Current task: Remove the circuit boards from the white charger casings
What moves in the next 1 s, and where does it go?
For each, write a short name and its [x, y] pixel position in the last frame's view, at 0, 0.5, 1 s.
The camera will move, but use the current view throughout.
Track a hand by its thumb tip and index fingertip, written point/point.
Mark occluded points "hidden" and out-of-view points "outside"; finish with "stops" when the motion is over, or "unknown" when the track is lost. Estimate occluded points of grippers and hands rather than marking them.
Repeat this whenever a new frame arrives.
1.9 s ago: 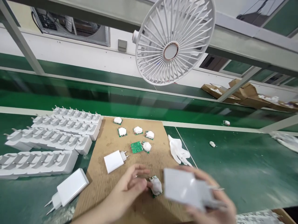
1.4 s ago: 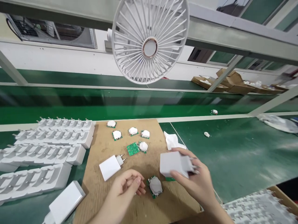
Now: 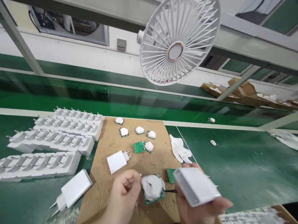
white charger casing: [197, 186] [186, 187] outside
circuit board with white paste: [153, 188] [123, 182] [121, 184]
left hand: [144, 171]/[139, 188] [116, 184]/[115, 192] outside/[122, 197]
right hand: [224, 210]/[187, 164] [184, 186]/[183, 169] [153, 182]/[148, 172]

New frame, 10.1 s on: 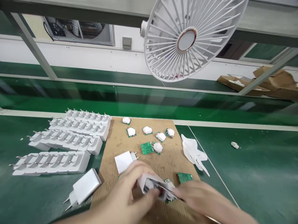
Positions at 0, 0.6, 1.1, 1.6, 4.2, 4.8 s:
white charger casing: [152, 185] [130, 108] [64, 109] stops
white charger casing: [125, 162] [125, 162] [127, 161] [126, 161] [140, 211] [142, 215]
circuit board with white paste: [147, 148] [147, 148] [147, 148] [148, 149] [161, 218] [152, 218]
thin black tool with white tip: hidden hidden [189, 158] [144, 147] hidden hidden
left hand: [153, 180]/[156, 174] [139, 111]/[136, 106] [106, 162]/[135, 158] [128, 167]/[132, 154] [141, 207]/[154, 189] [140, 204]/[153, 192]

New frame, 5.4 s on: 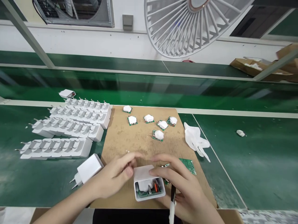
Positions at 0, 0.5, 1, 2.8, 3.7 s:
white charger casing: [149, 183] [147, 178] [148, 180] [142, 170] [153, 97]
white charger casing: [89, 169] [89, 169] [89, 169] [89, 169] [98, 163]
circuit board with white paste: [149, 188] [146, 183] [147, 182] [142, 171] hidden
thin black tool with white tip: [173, 200] [159, 189] hidden hidden hidden
left hand: [138, 168]/[147, 160] [146, 186]/[151, 166] [148, 183]/[149, 178] [142, 171]/[140, 162] [98, 166]/[98, 151]
right hand: [155, 182]/[147, 173] [153, 180]/[144, 164] unknown

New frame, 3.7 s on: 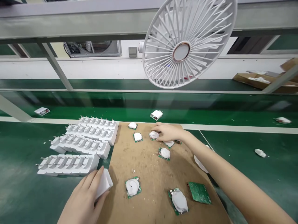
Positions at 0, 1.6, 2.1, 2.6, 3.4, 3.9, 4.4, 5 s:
white charger casing: [103, 183] [135, 194] [138, 195] [152, 208] [147, 206] [146, 206] [145, 207] outside
circuit board with white paste: [154, 135] [161, 208] hidden hidden [164, 215] [163, 213] [162, 213] outside
thin black tool with white tip: hidden [188, 188] hidden hidden outside outside outside outside
left hand: [104, 186]/[104, 169] [127, 178]/[151, 183] [128, 198]/[152, 181] outside/[159, 188] outside/[159, 186] outside/[159, 185] outside/[160, 186] outside/[161, 196]
right hand: [154, 135]/[153, 131] [182, 216]/[152, 182] unknown

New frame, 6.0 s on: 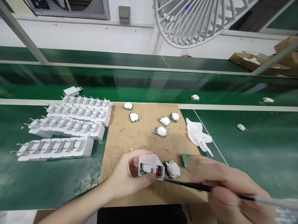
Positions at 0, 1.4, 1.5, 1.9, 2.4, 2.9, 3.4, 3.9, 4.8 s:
white charger casing: [151, 167] [149, 169] [148, 167] [150, 170] [148, 161] [145, 116] [133, 89] stops
white charger casing: [86, 147] [86, 147] [86, 147] [86, 147] [86, 147] [86, 147] [86, 147] [94, 141] [109, 130]
circuit board with white paste: [151, 170] [151, 174] [150, 171] [154, 174] [148, 163] [143, 118] hidden hidden hidden
circuit board with white paste: [195, 98] [195, 98] [195, 98] [195, 98] [195, 98] [195, 98] [153, 92] [151, 102] [149, 107]
thin black tool with white tip: [219, 191] [190, 208] [189, 205] [212, 207] [235, 177] [157, 108] hidden hidden [147, 106]
left hand: [157, 176]/[155, 159] [158, 183]/[158, 172] [157, 181]/[156, 171] [156, 180]/[154, 168] [154, 170]/[150, 153] [133, 138]/[124, 122] [113, 131]/[118, 128] [96, 130]/[96, 131] [106, 133]/[105, 137]
right hand: [221, 191]/[191, 182] [163, 182]/[164, 187] [163, 184]/[165, 188] [176, 189]/[168, 187] [181, 160]/[168, 155] [146, 116]/[143, 112] [152, 92]/[153, 90] [154, 105]/[154, 102] [145, 109]/[147, 106]

